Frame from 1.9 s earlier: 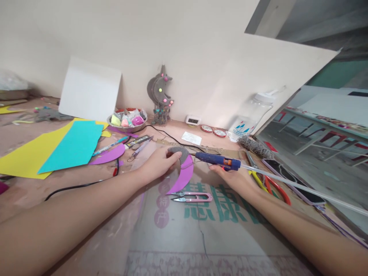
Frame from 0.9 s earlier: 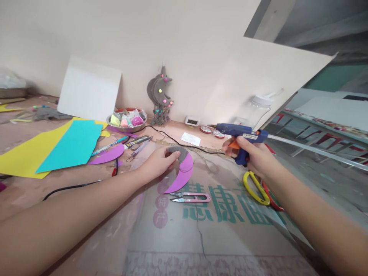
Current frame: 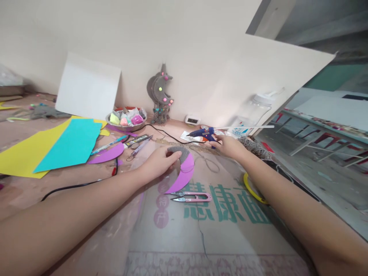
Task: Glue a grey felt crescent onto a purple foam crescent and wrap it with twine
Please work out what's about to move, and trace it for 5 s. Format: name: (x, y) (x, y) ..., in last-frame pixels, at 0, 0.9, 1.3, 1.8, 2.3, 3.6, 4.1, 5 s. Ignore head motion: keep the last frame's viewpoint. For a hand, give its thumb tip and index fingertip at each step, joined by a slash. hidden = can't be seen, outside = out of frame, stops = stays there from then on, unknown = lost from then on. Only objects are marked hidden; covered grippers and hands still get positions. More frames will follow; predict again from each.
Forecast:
strand of twine: (210, 163) (203, 157) (199, 157) (192, 163) (195, 163) (199, 151) (196, 156) (195, 160)
left hand: (182, 153)/(175, 162) (182, 154)/(175, 163) (183, 154)/(175, 165) (185, 157)/(176, 169) (185, 157)/(175, 167) (187, 160)/(180, 167) (187, 161)/(181, 167) (187, 162)/(177, 169)
right hand: (209, 142)/(214, 142) (209, 158)/(205, 157) (201, 164)/(201, 156) (194, 163)/(194, 165) (197, 164)/(196, 166) (204, 155)/(199, 151) (197, 163)/(195, 152) (198, 161)/(195, 163)

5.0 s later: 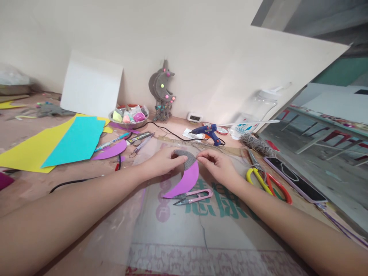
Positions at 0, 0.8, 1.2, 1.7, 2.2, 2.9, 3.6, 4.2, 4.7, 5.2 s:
pink thread snips: (194, 197) (194, 197) (194, 197) (194, 197) (194, 197) (194, 197) (194, 197) (194, 197) (194, 197) (186, 196)
strand of twine: (197, 157) (196, 159) (196, 159) (199, 155) (197, 156) (200, 153) (196, 158) (197, 157) (206, 153) (210, 162)
right hand: (200, 158)/(197, 159) (195, 161)/(194, 161) (197, 159)/(198, 166) (201, 155)/(196, 157) (195, 159)/(195, 165) (200, 155)/(197, 163) (196, 160)/(196, 168) (196, 157)/(198, 167) (207, 154)/(207, 160) (192, 194)/(187, 195)

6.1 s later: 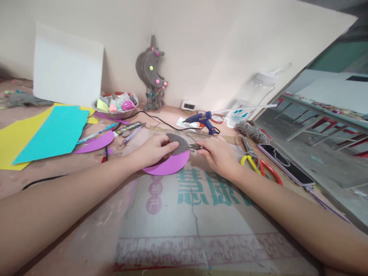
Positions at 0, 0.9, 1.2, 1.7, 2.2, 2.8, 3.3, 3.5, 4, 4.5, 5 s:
pink thread snips: (197, 146) (199, 144) (197, 146) (196, 149) (196, 149) (206, 137) (183, 176) (183, 176) (183, 176) (183, 176) (175, 178)
strand of twine: (204, 150) (204, 150) (204, 150) (204, 150) (204, 150) (204, 150) (191, 144) (191, 143) (190, 147) (194, 139) (194, 139)
right hand: (196, 151)/(195, 146) (199, 148)/(196, 146) (199, 149)/(196, 147) (196, 151)/(195, 148) (196, 151)/(194, 148) (206, 141)/(200, 141) (193, 152)/(190, 145) (192, 144)/(189, 145) (188, 149)/(189, 156) (199, 143)/(195, 142) (183, 182)/(176, 178)

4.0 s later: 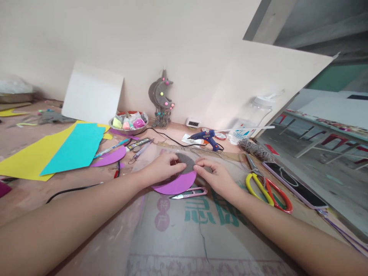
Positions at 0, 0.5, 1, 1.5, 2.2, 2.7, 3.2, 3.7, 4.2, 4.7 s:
purple foam crescent with grey wrapping: (185, 175) (184, 172) (184, 171) (183, 174) (183, 170) (183, 170) (185, 171) (190, 160) (191, 162) (187, 148)
pink thread snips: (190, 193) (190, 193) (182, 195) (201, 167) (195, 180) (189, 201) stops
strand of twine: (195, 164) (199, 157) (199, 157) hidden hidden hidden hidden hidden (198, 172) (206, 159)
left hand: (186, 165)/(180, 171) (187, 158)/(178, 167) (185, 155)/(177, 167) (185, 158)/(178, 168) (185, 155)/(177, 166) (184, 155)/(177, 166) (186, 156)/(178, 167) (183, 150)/(179, 158) (187, 157)/(177, 168) (183, 151)/(174, 163)
right hand: (194, 166)/(195, 173) (204, 160)/(200, 160) (190, 199)/(182, 194) (198, 171)/(194, 160) (193, 188)/(191, 176) (197, 166)/(196, 161) (197, 165)/(194, 170) (198, 165)/(198, 170) (201, 171)/(199, 172) (211, 154)/(214, 150)

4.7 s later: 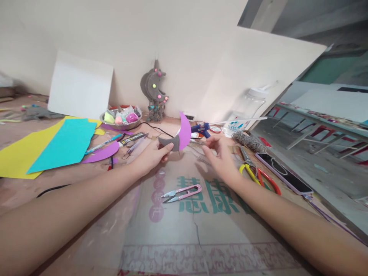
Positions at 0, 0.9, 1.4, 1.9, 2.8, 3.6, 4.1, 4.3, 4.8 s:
blue hot glue gun: (201, 129) (198, 129) (208, 119) (220, 140) (206, 160) (206, 161) (206, 161) stops
purple foam crescent with grey wrapping: (181, 141) (187, 150) (186, 149) (182, 144) stops
strand of twine: (200, 151) (205, 158) (205, 158) (205, 158) hidden hidden hidden hidden hidden
right hand: (205, 146)/(208, 142) (198, 138)/(201, 136) (202, 126)/(203, 126) (213, 147)/(209, 153) (199, 168)/(204, 168) (199, 168)/(205, 171) (199, 166)/(203, 168) (199, 166)/(202, 166) (200, 165)/(202, 162)

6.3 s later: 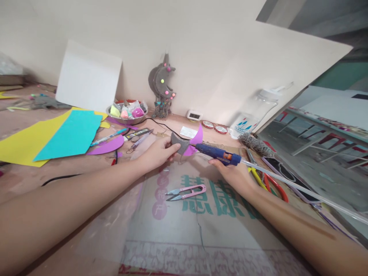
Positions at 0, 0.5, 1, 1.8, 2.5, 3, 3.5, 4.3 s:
blue hot glue gun: (220, 154) (221, 153) (222, 153) (237, 145) (202, 127) stops
purple foam crescent with grey wrapping: (189, 146) (190, 148) (191, 147) (188, 144) (191, 147) (184, 141) (190, 146) (191, 154)
strand of twine: hidden hidden hidden hidden hidden (204, 155) (186, 162) (199, 151)
left hand: (182, 146)/(177, 151) (183, 147)/(177, 153) (183, 147)/(176, 153) (181, 144)/(176, 150) (184, 145)/(178, 150) (177, 140)/(171, 127) (183, 147)/(183, 148) (191, 162)/(184, 154)
right hand: (209, 159)/(209, 157) (210, 157)/(211, 157) (211, 157)/(211, 154) (227, 149)/(221, 156) (199, 132)/(204, 134) (210, 138)/(205, 141) (191, 161)/(189, 168) (201, 152)/(196, 153)

